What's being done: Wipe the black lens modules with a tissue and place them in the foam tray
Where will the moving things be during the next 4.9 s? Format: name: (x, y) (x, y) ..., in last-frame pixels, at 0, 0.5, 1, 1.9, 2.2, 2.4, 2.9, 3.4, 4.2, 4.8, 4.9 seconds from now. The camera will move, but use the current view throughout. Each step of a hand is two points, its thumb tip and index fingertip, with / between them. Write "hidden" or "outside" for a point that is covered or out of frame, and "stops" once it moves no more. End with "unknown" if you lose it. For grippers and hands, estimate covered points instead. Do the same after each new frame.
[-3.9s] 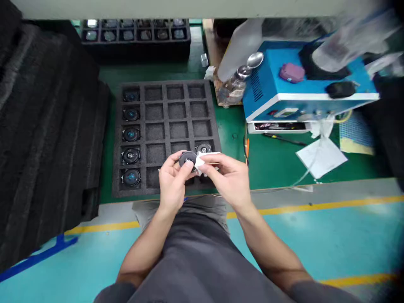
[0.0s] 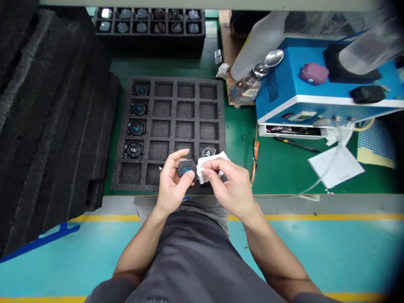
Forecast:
left hand: (195, 169)/(188, 152) (191, 170)/(182, 149) (191, 168)/(179, 147) (193, 167)/(176, 143) (193, 167)/(177, 143) (192, 167)/(175, 143) (185, 167)/(174, 143) stops

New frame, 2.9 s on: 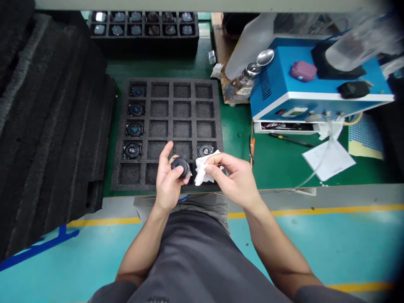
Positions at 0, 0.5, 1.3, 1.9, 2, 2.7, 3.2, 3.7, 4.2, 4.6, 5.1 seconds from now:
white tissue: (204, 168) (199, 167) (198, 170) (200, 169) (202, 168) (210, 154) (298, 153) (266, 160) (269, 153) (248, 160) (221, 167)
round black lens module: (180, 167) (181, 168) (183, 167) (183, 168) (182, 168) (183, 171) (180, 159) (194, 145) (209, 131) stops
round black lens module: (133, 151) (133, 151) (133, 151) (133, 151) (133, 151) (133, 151) (133, 151) (133, 151) (132, 148) (139, 158) (183, 166)
left hand: (183, 165)/(172, 143) (186, 167)/(171, 143) (188, 165)/(170, 144) (187, 165)/(170, 142) (186, 166)/(171, 143) (190, 170)/(172, 145) (185, 157)/(175, 146) (211, 131)/(204, 127) (133, 152)/(123, 144) (147, 157)/(136, 151) (190, 168)/(180, 140)
right hand: (204, 167)/(205, 171) (198, 169)/(198, 172) (199, 168)/(195, 171) (204, 169)/(204, 174) (207, 167)/(208, 172) (220, 138)/(218, 139) (332, 134)/(326, 133) (290, 146)/(294, 142) (289, 141)/(289, 140) (260, 148)/(263, 146) (222, 164)/(223, 170)

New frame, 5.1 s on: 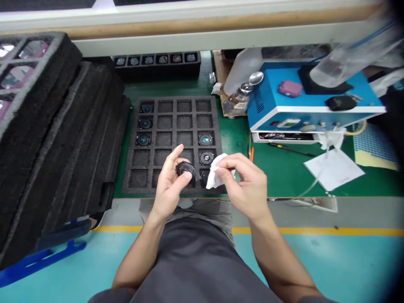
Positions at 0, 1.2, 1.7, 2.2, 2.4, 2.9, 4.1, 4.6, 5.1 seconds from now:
white tissue: (216, 171) (208, 170) (207, 169) (209, 174) (209, 174) (209, 174) (211, 176) (206, 166) (242, 161)
round black lens module: (186, 171) (192, 179) (192, 179) (188, 178) (189, 178) (191, 179) (191, 177) (203, 186) (196, 181)
left hand: (190, 171)/(182, 147) (194, 181)/(184, 151) (195, 181)/(180, 150) (191, 174)/(175, 146) (192, 174)/(175, 146) (196, 175)/(177, 147) (194, 172)/(175, 148) (206, 185)/(186, 154) (205, 183)/(178, 152)
right hand: (218, 168)/(218, 173) (208, 179)/(205, 181) (208, 178)/(204, 179) (211, 179)/(213, 182) (208, 179)/(210, 182) (207, 182)/(209, 184) (219, 179)/(221, 183) (211, 163)/(209, 165) (263, 147)/(262, 148)

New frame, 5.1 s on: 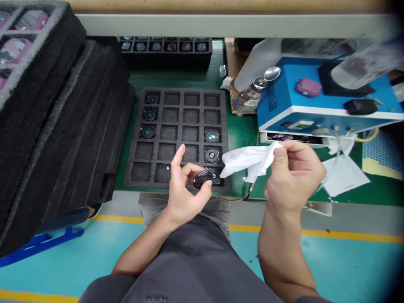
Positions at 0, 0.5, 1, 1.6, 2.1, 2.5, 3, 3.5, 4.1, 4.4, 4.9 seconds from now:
white tissue: (251, 160) (263, 160) (272, 159) (271, 160) (273, 156) (254, 156) (235, 158) (217, 166) (216, 164) (215, 164) (217, 171)
round black lens module: (202, 178) (202, 175) (195, 169) (218, 109) (213, 117) stops
round black lens module: (147, 132) (147, 132) (147, 132) (147, 132) (146, 134) (145, 135) (186, 154) (196, 172) (199, 175) (199, 176) (195, 175)
left hand: (209, 180)/(183, 146) (209, 178)/(184, 146) (201, 165)/(194, 158) (220, 111)/(220, 103) (166, 121)/(160, 119) (152, 137)/(143, 132) (192, 158)/(186, 141) (197, 172)/(195, 143) (200, 176)/(200, 142) (201, 177)/(197, 141) (198, 171)/(187, 138)
right hand: (275, 147)/(273, 147) (295, 148)/(295, 147) (299, 149)/(301, 149) (295, 150)/(296, 151) (299, 144)/(298, 145) (275, 151)/(274, 152) (245, 158)/(245, 160) (220, 171)/(217, 174) (218, 173)/(214, 174) (219, 173)/(215, 177) (226, 178)/(225, 181)

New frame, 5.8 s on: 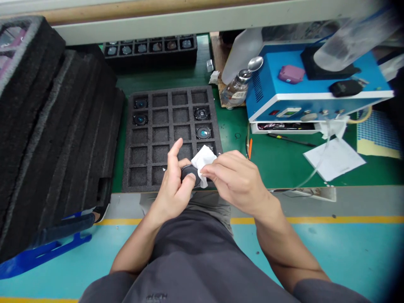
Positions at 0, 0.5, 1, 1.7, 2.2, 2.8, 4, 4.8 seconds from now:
white tissue: (203, 162) (208, 171) (218, 165) (228, 162) (228, 163) (226, 163) (257, 146) (229, 159)
round black lens module: (190, 175) (184, 174) (189, 162) (193, 157) (184, 158) (184, 159) (197, 97) (197, 97)
round black lens module: (140, 120) (140, 120) (140, 120) (140, 120) (140, 120) (140, 120) (136, 119) (178, 151)
left hand: (192, 173)/(180, 141) (187, 171)/(174, 137) (194, 175)/(178, 140) (190, 175)/(189, 149) (184, 162)/(185, 157) (182, 162)/(186, 154) (145, 118)/(137, 120) (179, 151)/(183, 130)
right hand: (208, 172)/(204, 174) (222, 171)/(221, 176) (238, 159)/(239, 162) (249, 156)/(249, 157) (248, 158)/(249, 157) (248, 158)/(248, 157) (284, 138)/(287, 134) (239, 155)/(239, 156)

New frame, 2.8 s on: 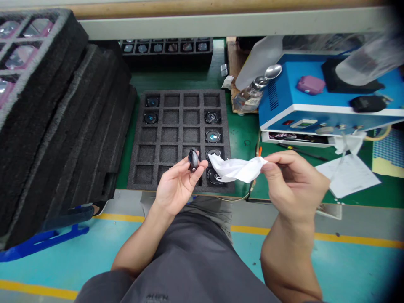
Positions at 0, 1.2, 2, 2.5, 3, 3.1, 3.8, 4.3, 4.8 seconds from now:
white tissue: (236, 168) (272, 154) (241, 165) (241, 165) (244, 165) (246, 164) (241, 164) (236, 168) (232, 168)
round black lens module: (194, 160) (210, 99) stops
round black lens module: (150, 118) (147, 116) (189, 151) (189, 156) (190, 176) (190, 176) (190, 176) (190, 176) hidden
round black lens module: (152, 102) (152, 102) (152, 102) (152, 102) (152, 102) (151, 100) (179, 118) (195, 153) (194, 159)
left hand: (191, 163)/(196, 155) (156, 115)/(147, 117) (191, 152)/(195, 131) (197, 159)/(190, 149) (185, 159)/(180, 148) (166, 118)/(160, 114) (190, 125)/(181, 113) (205, 156)/(192, 141) (204, 161)/(205, 150)
right hand: (260, 165)/(261, 165) (301, 148)/(306, 144) (252, 161)/(253, 163) (254, 160)/(254, 161) (261, 156)/(260, 157) (263, 158)/(263, 158) (256, 156)/(255, 155) (250, 164)/(250, 164) (245, 164)/(244, 163)

